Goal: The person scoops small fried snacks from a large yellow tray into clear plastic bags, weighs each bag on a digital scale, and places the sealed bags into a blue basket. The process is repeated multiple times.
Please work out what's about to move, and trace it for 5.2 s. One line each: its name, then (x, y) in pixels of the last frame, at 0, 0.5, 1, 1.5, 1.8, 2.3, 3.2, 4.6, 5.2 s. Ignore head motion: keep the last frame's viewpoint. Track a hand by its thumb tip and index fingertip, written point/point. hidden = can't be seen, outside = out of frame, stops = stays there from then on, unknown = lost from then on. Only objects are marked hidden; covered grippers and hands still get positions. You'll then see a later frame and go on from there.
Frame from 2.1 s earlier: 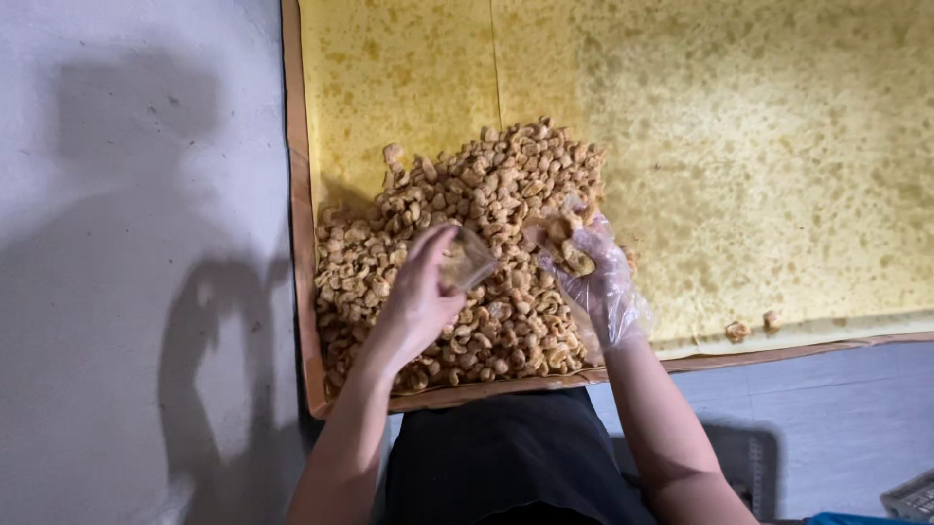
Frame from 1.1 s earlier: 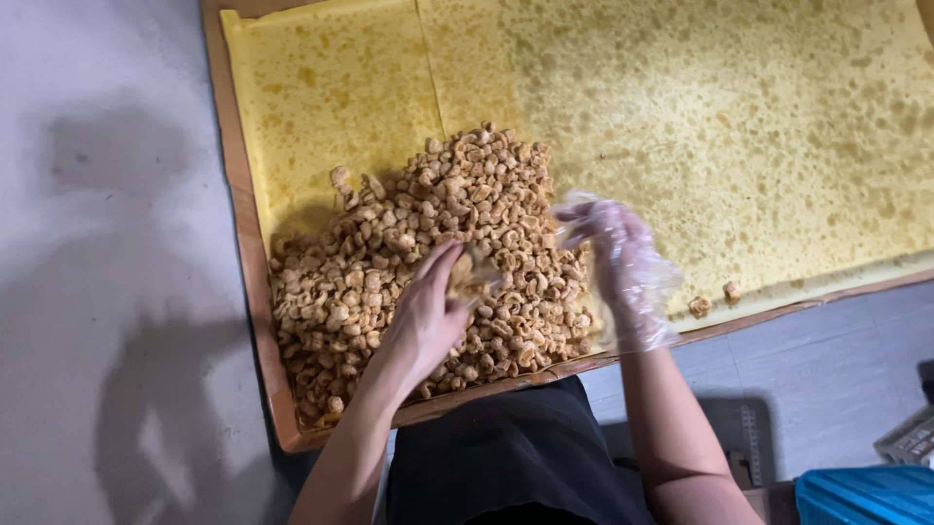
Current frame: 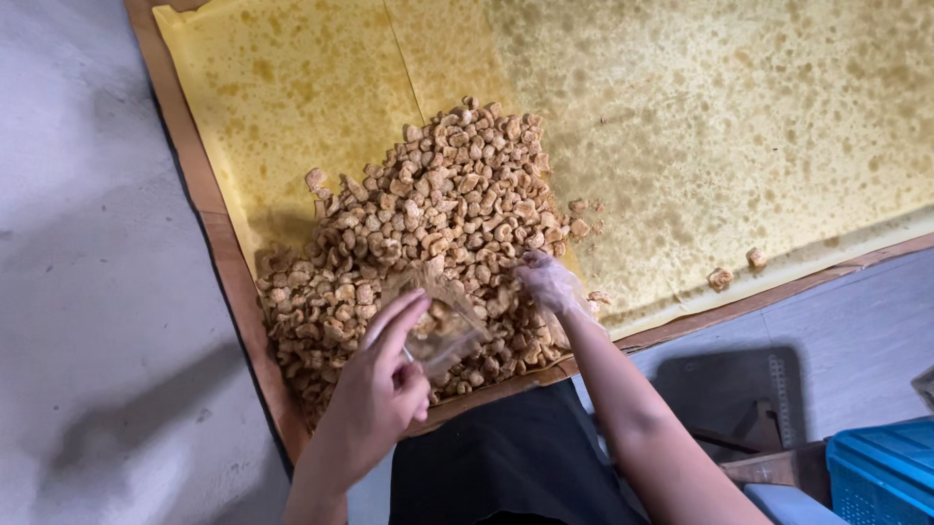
clear plastic pouch: (441, 324) (457, 278) (469, 275) (495, 282) (459, 308) (435, 337) (500, 288) (588, 337) outside
handful of fried snacks: hidden hidden (494, 266) hidden hidden hidden (518, 279) hidden hidden
left hand: (426, 363)/(432, 286) (445, 313)/(450, 249) (481, 300)/(483, 264) (475, 299)/(486, 254) (439, 330)/(447, 274) (419, 358)/(427, 300) (490, 311)/(483, 263) (561, 324)/(591, 301) outside
right hand: (514, 270)/(521, 251) (513, 275)/(510, 265) (456, 284)/(451, 266) (543, 221)/(531, 196) (583, 287)/(596, 279) (519, 294)/(530, 290) (525, 282)/(533, 244) (703, 354)/(716, 344) outside

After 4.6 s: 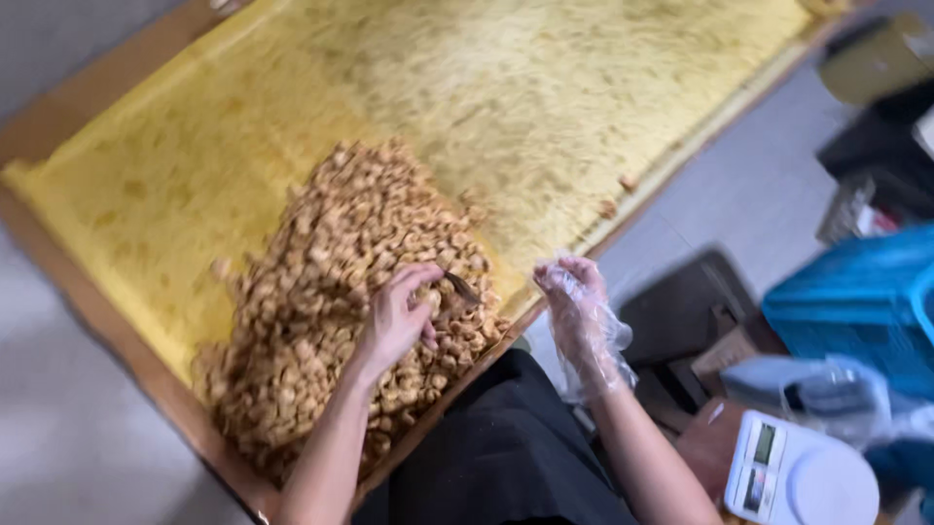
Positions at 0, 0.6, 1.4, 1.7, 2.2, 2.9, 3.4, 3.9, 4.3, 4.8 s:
clear plastic pouch: (451, 298) outside outside outside outside outside outside outside outside outside
left hand: (423, 298)/(440, 267) outside outside outside outside outside outside outside outside outside
right hand: (557, 267)/(564, 255) outside outside outside outside outside (932, 502)/(917, 467) (899, 475)/(899, 454) (907, 476)/(893, 445) (902, 472)/(902, 448)

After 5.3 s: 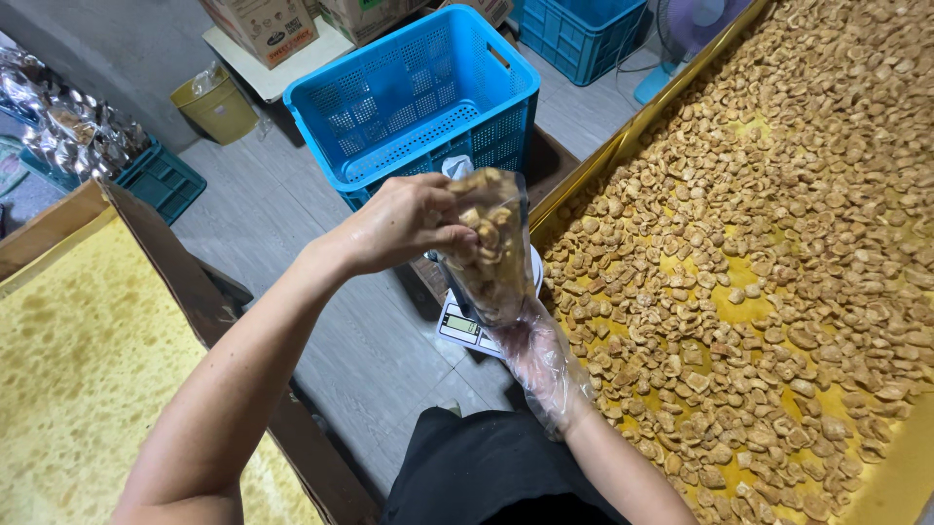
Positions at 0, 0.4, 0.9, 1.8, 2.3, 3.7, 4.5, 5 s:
clear plastic pouch: (487, 245) (474, 319) (414, 417) (413, 447) (413, 417) (382, 183) (360, 130) (360, 130)
clear plastic pouch: hidden hidden hidden hidden hidden hidden (480, 294) (426, 244)
left hand: (471, 241)/(464, 221) (476, 284)/(466, 279) (451, 322)/(446, 306) (463, 331)/(451, 314) (423, 323)/(395, 311) (457, 234)/(463, 218) (472, 299)/(473, 297) (409, 270)/(411, 266)
right hand: (515, 301)/(500, 286) (547, 284)/(523, 285) (469, 313)/(470, 295) (512, 314)/(508, 304) (507, 312)/(505, 308) (531, 272)/(530, 272) (489, 244)/(486, 246) (461, 235)/(455, 236)

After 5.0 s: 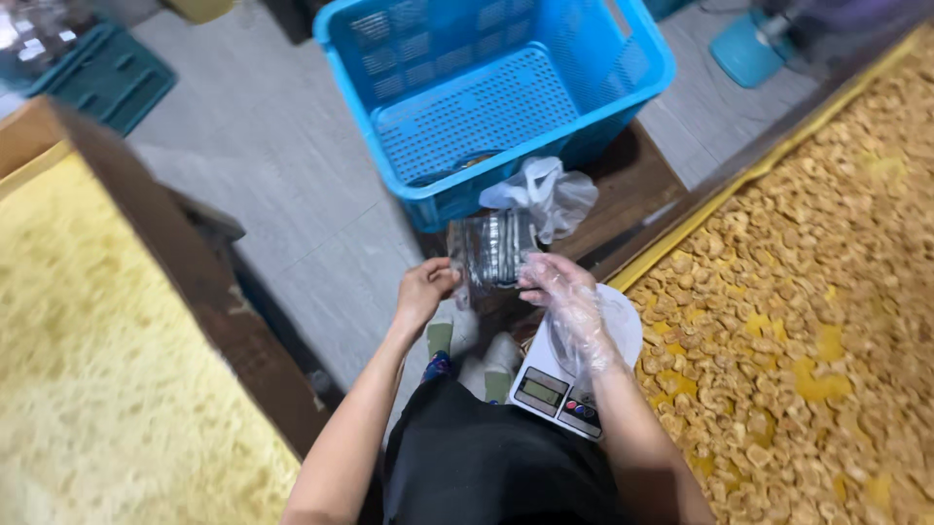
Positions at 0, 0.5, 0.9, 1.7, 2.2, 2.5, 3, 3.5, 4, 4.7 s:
clear plastic pouch: (485, 254) (326, 409) outside outside outside outside outside outside outside outside
left hand: (456, 274)/(457, 266) (377, 427)/(373, 431) outside outside outside outside outside outside outside outside
right hand: (540, 265)/(527, 257) (366, 417)/(369, 426) outside outside outside outside outside outside outside outside

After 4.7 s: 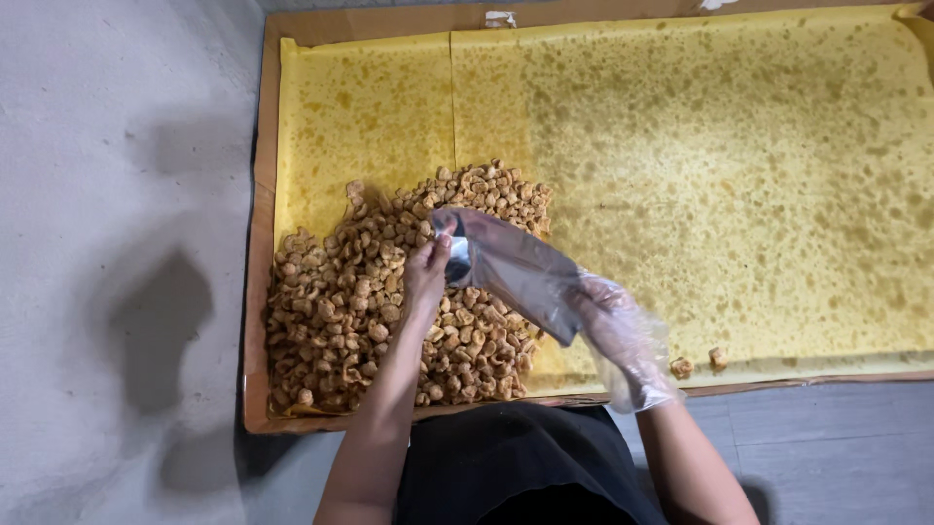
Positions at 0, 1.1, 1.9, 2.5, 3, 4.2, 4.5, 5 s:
clear plastic pouch: (506, 270) (377, 229) (381, 234) (476, 246) (482, 251) (417, 269) (419, 258) (496, 265)
handful of fried snacks: hidden hidden (454, 257) (494, 201) (494, 219) (488, 266) (498, 288) (512, 226)
left hand: (441, 244)/(451, 249) (347, 241)/(365, 208) (358, 245)/(375, 206) (490, 260)/(479, 229) (487, 277)/(464, 225) (399, 287)/(407, 248) (408, 281)/(414, 228) (501, 291)/(483, 235)
right hand: (577, 301)/(564, 289) (466, 168)/(488, 153) (448, 266)/(448, 260) (514, 189)/(515, 176) (510, 191)/(531, 171) (476, 279)/(480, 264) (491, 291)/(486, 278) (528, 230)/(534, 204)

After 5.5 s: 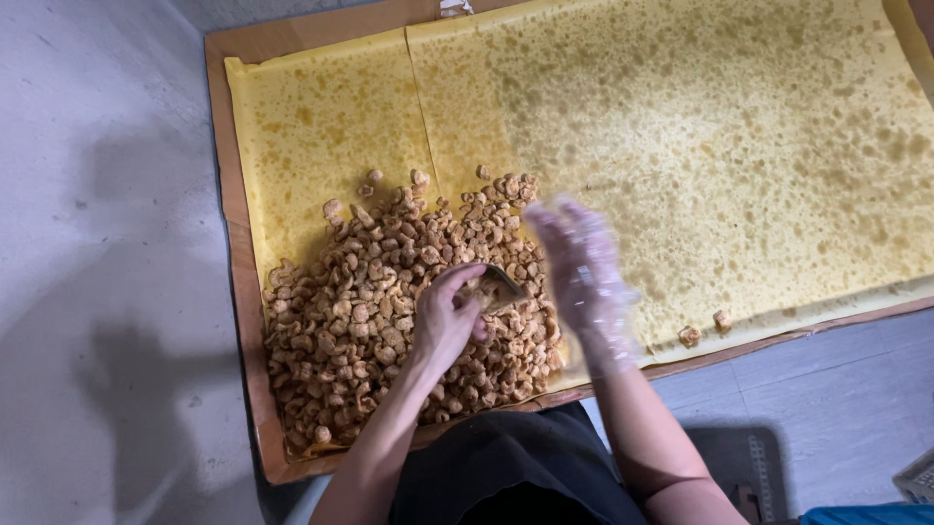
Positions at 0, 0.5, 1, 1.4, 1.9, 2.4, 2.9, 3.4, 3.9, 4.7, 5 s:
clear plastic pouch: (493, 290) (435, 303) (413, 280) (426, 296) (498, 280) (500, 294) (463, 301) (434, 299) (460, 297) (527, 300) (552, 312)
handful of fried snacks: (483, 252) (466, 249) (453, 246) (485, 298) (526, 266) hidden hidden hidden hidden hidden hidden
left hand: (478, 304)/(481, 267) (415, 316)/(422, 276) (395, 299)/(399, 260) (416, 315)/(417, 266) (505, 313)/(485, 259) (483, 303)/(488, 268) (446, 303)/(457, 260) (415, 319)/(420, 280) (437, 321)/(446, 278) (502, 305)/(521, 269) (530, 312)/(551, 281)
right hand: (577, 244)/(559, 214) (517, 212)/(531, 204) (440, 264)/(443, 245) (473, 284)/(475, 282) (538, 253)/(531, 237) (532, 267)/(521, 242) (601, 207)/(601, 203) (523, 265)/(521, 255) (550, 282)/(552, 288) (651, 250)/(650, 237) (640, 320)/(641, 309)

